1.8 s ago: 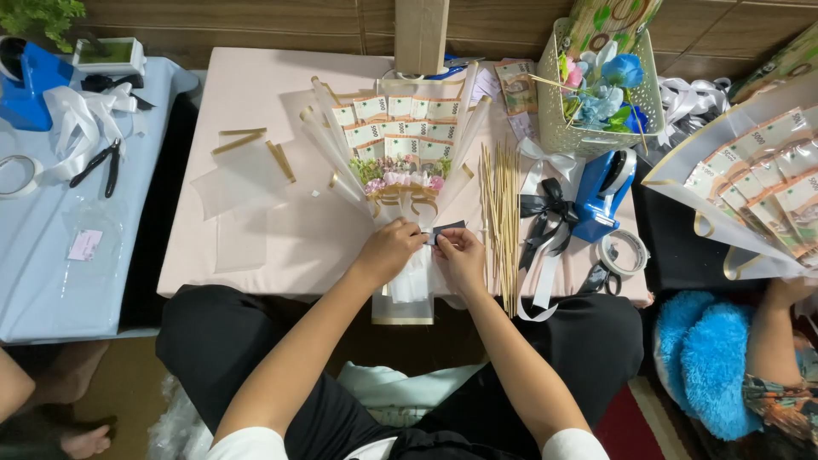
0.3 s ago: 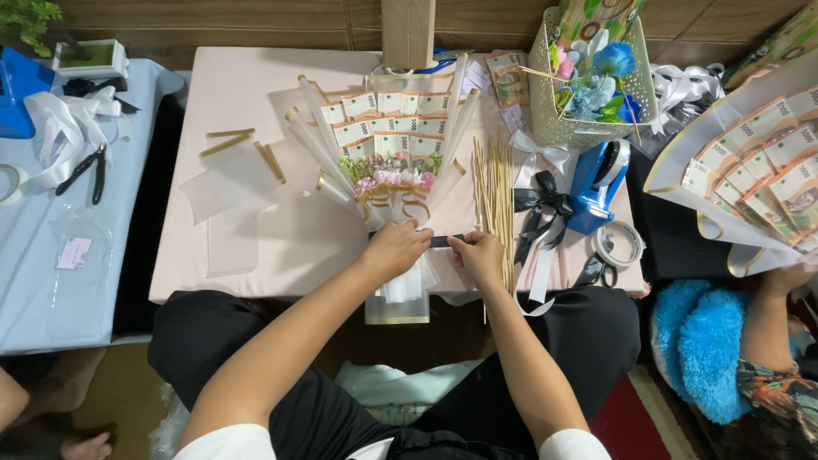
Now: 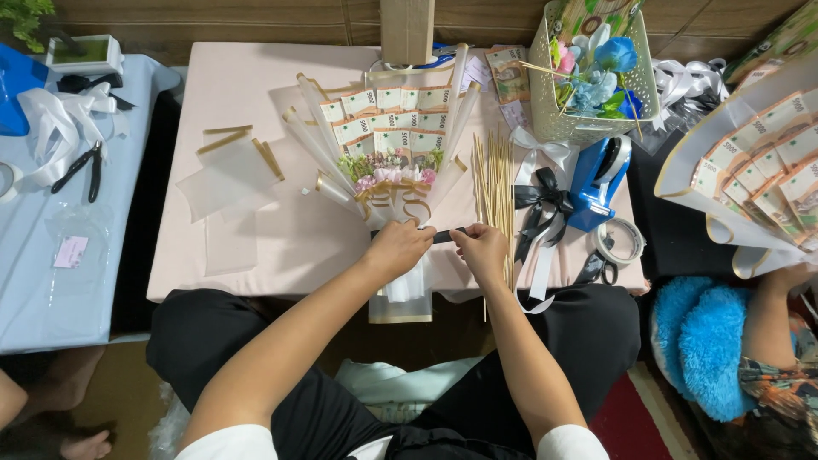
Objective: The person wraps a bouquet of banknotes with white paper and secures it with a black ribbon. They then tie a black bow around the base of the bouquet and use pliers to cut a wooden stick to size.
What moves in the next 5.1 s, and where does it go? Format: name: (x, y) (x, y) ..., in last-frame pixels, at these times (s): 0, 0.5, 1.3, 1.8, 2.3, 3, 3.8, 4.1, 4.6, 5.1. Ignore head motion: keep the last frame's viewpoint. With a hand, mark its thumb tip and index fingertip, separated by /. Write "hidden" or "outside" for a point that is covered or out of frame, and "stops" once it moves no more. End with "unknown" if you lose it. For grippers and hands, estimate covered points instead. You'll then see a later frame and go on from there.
piece of clear tape: hidden hidden hidden hidden hidden (601, 202) (601, 211) (600, 209) (599, 210) (585, 221)
right hand: (454, 235)/(459, 239) (456, 240)/(466, 238) (441, 246)/(431, 230) (441, 247)/(431, 232) (616, 192)/(614, 192) (602, 192)/(602, 201) (604, 211)/(602, 218) (598, 213)/(598, 220) (595, 216)/(593, 225) (582, 225)/(582, 226)

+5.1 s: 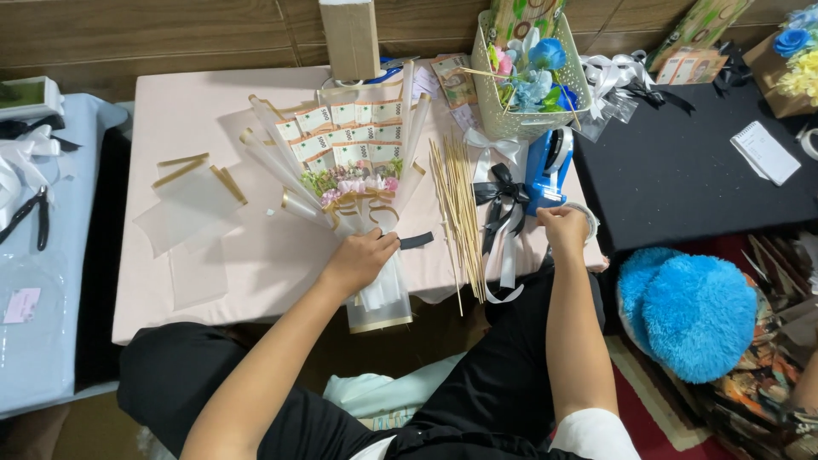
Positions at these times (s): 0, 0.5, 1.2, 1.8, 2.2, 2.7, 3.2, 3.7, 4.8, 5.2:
piece of clear tape: (541, 210) (413, 234) (405, 239) (401, 240) (399, 238) hidden hidden hidden hidden hidden
left hand: (381, 247)/(390, 248) (385, 247)/(394, 248) (384, 246)/(393, 246) (384, 247)/(396, 245) (384, 247)/(396, 245) (384, 247)/(395, 246) (385, 247)/(395, 245) (385, 247)/(394, 245) (389, 245)/(388, 252) (399, 248)/(395, 257)
right hand: (538, 214)/(539, 215) (417, 232)/(415, 231) (407, 236)/(411, 235) (403, 240)/(402, 238) (402, 238)/(399, 238) (404, 244)/(400, 237) (400, 246)/(397, 237) (400, 250)/(397, 241) (418, 238)/(435, 230) (421, 237)/(423, 239)

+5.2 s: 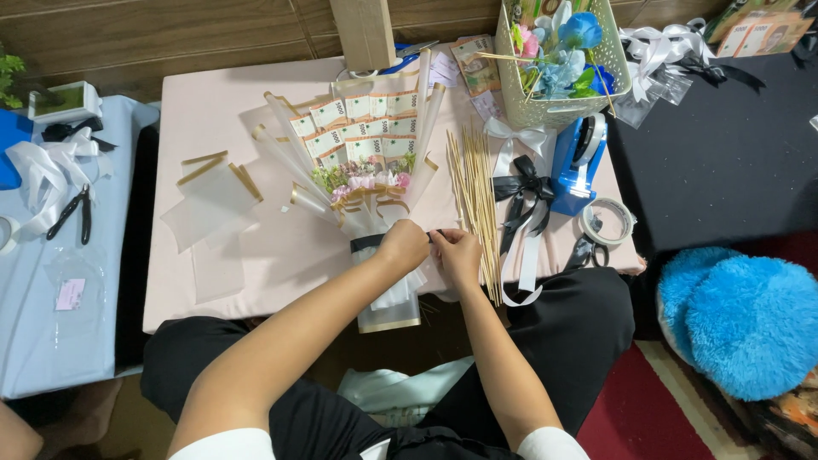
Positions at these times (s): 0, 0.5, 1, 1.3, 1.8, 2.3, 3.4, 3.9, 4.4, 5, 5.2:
black ribbon strip: (427, 236) (426, 237) (424, 236) (421, 237) (419, 234) (409, 240) (382, 243) (376, 245) (376, 247) (385, 244) (383, 244)
left hand: (412, 245)/(408, 254) (406, 241)/(401, 249) (406, 243)/(401, 249) (403, 247)/(404, 244) (404, 251)/(407, 246) (389, 256)/(399, 252) (363, 264)/(379, 247) (365, 263)/(374, 248) (366, 258)/(377, 249) (353, 262)/(375, 254) (352, 259)/(376, 252)
right hand: (433, 235)/(435, 237) (433, 233)/(435, 236) (438, 229)/(437, 232) (426, 230)/(427, 232) (425, 226)/(422, 232) (416, 229)/(415, 234) (389, 241)/(398, 247) (387, 244)/(389, 251) (397, 267)/(386, 247) (405, 276)/(387, 242) (403, 277)/(386, 243)

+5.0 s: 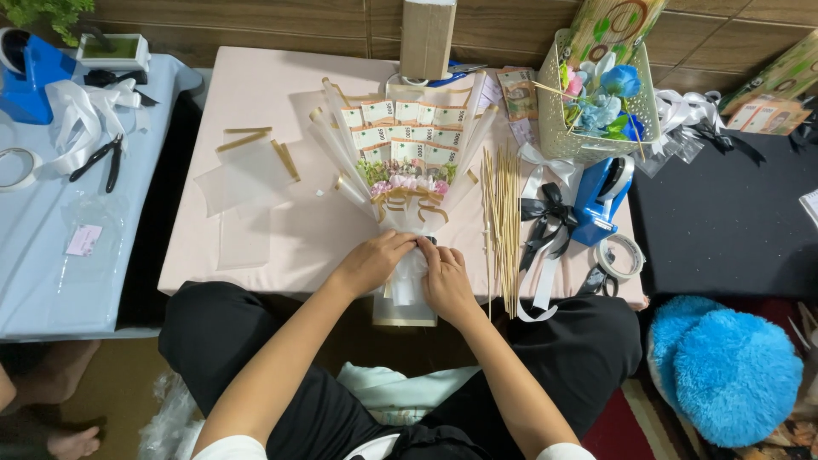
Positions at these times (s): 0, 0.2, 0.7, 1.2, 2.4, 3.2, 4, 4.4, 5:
piece of clear tape: hidden hidden hidden hidden hidden (602, 223) (583, 236) (470, 248) (419, 238)
right hand: (434, 274)/(423, 239) (433, 274)/(423, 239) (431, 271)/(431, 243) (434, 265)/(432, 249) (602, 206)/(603, 216) (601, 226)/(600, 233) (579, 237)/(581, 240) (470, 251)/(470, 243) (419, 244)/(421, 238)

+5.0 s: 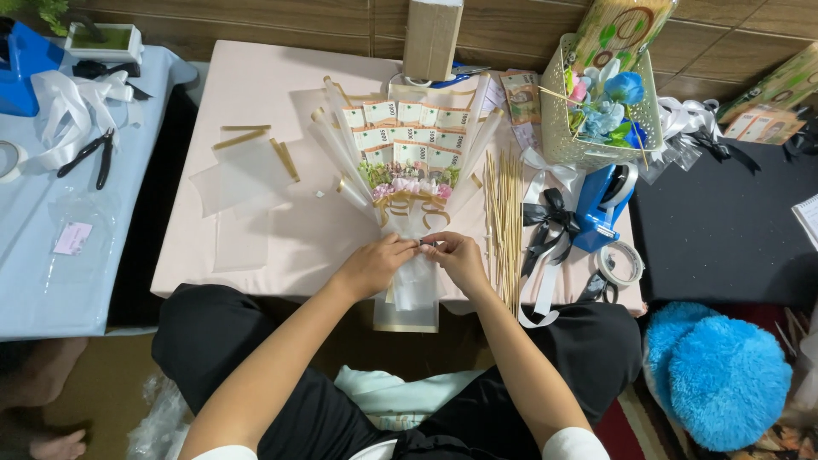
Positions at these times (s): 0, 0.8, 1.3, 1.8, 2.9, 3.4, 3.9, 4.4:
right hand: (423, 249)/(425, 243) (420, 242)/(439, 242) (420, 243)/(440, 239) (418, 243)/(445, 239) (429, 248)/(442, 235) (427, 255)/(443, 241) (445, 255)/(452, 255) (620, 230)/(623, 228)

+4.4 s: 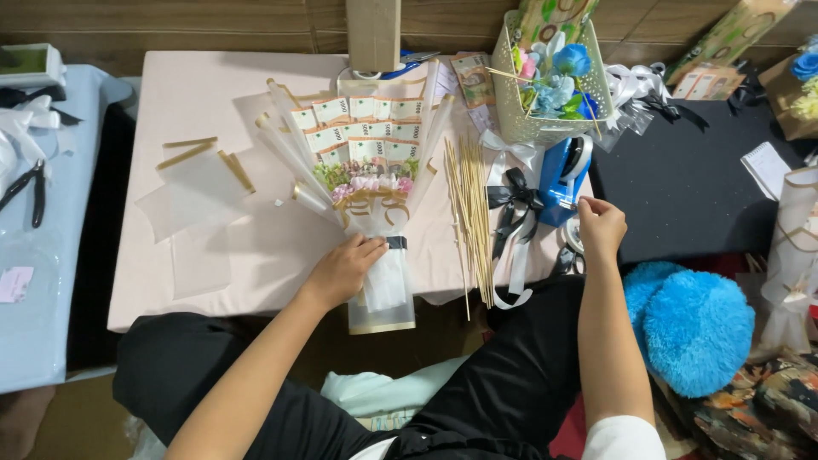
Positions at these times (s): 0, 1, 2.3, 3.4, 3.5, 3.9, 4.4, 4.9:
piece of clear tape: (574, 206) (567, 207) (401, 238) stops
right hand: (582, 202)/(585, 199) (567, 210)/(568, 214) (401, 243)/(408, 233) (395, 245)/(408, 234) (393, 245)/(408, 234) (387, 251)/(407, 228) (392, 249)/(411, 239) (396, 246)/(408, 248)

